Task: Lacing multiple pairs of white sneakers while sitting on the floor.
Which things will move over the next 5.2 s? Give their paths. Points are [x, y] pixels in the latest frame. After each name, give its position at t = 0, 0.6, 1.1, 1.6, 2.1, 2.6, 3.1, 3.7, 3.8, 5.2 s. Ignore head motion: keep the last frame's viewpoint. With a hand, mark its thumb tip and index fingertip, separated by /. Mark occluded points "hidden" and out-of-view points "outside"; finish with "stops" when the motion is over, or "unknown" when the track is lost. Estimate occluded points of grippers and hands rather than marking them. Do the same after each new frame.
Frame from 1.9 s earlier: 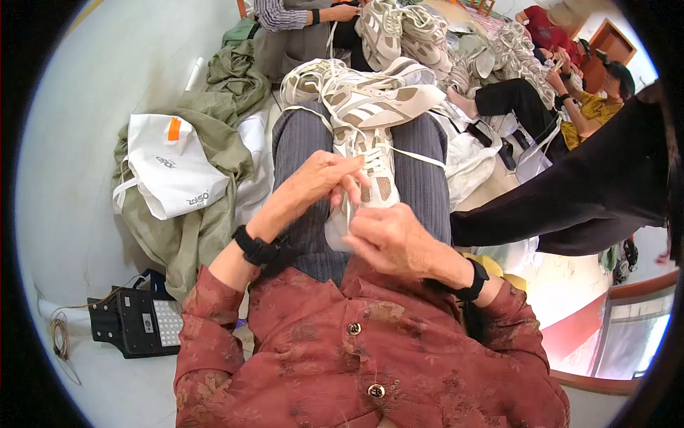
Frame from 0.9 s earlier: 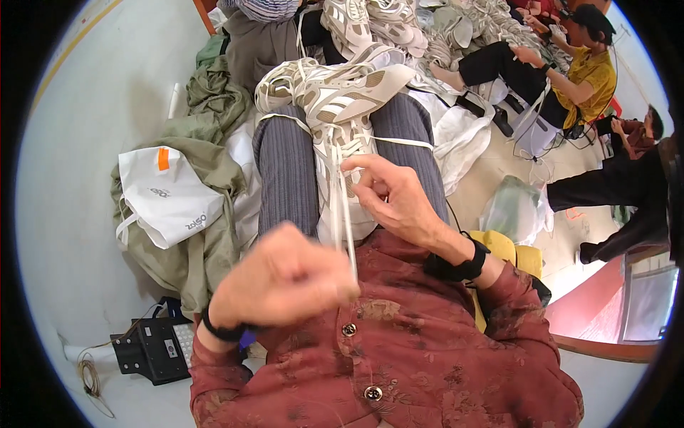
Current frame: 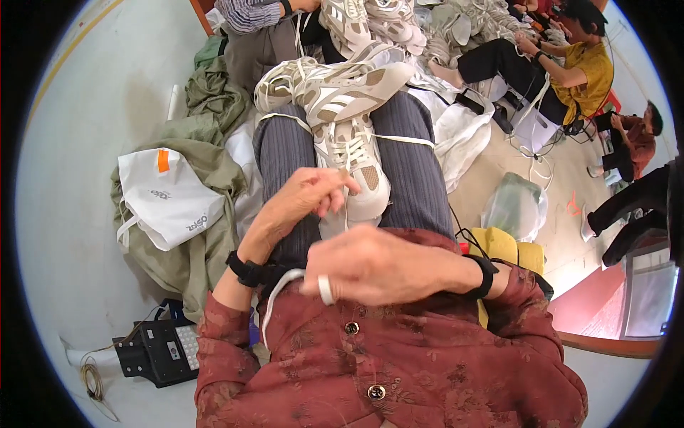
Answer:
white shoelace: [346, 209] [330, 215] [323, 161] [313, 168] [305, 167] [312, 162] [346, 163] hidden hidden [273, 144]
left hand: [344, 175]/[355, 192] [332, 249]/[336, 269] [198, 119]/[216, 114] [205, 150]/[215, 143] [212, 156]/[220, 150] [236, 145]/[242, 138] [256, 139]/[260, 127] [331, 167]/[334, 156] [332, 166]/[335, 157] [276, 99]/[279, 104]
right hand: [321, 293]/[322, 287] [344, 161]/[340, 151] [343, 150]/[339, 136] [339, 155]/[337, 143] [330, 155]/[330, 146] [342, 168]/[337, 169] [482, 195]/[483, 188] [478, 217]/[489, 213] [461, 229]/[456, 224] [464, 106]/[455, 108]

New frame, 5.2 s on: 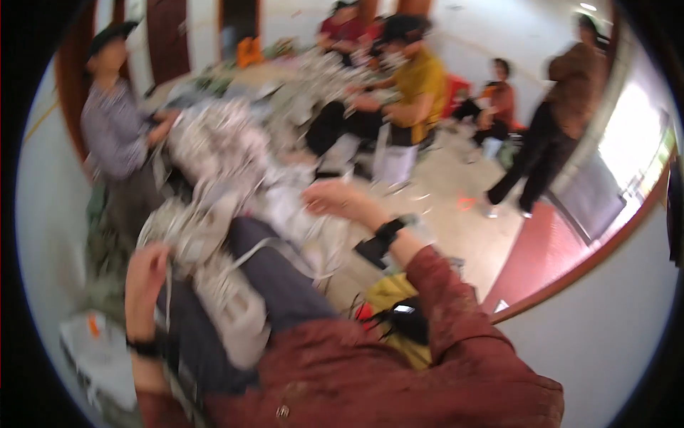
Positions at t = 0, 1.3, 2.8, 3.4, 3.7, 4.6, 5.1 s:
white shoelace: [169, 289] [205, 281] [170, 345] [226, 297] stops
left hand: [158, 249]/[161, 253] [200, 299]/[206, 298] [132, 295]/[140, 306] [184, 296]/[196, 304] [185, 285]/[195, 294] stops
right hand: [307, 192]/[303, 196] [215, 281]/[212, 278] [224, 394]/[222, 392] [249, 277]/[249, 275] [245, 260]/[245, 259] stops

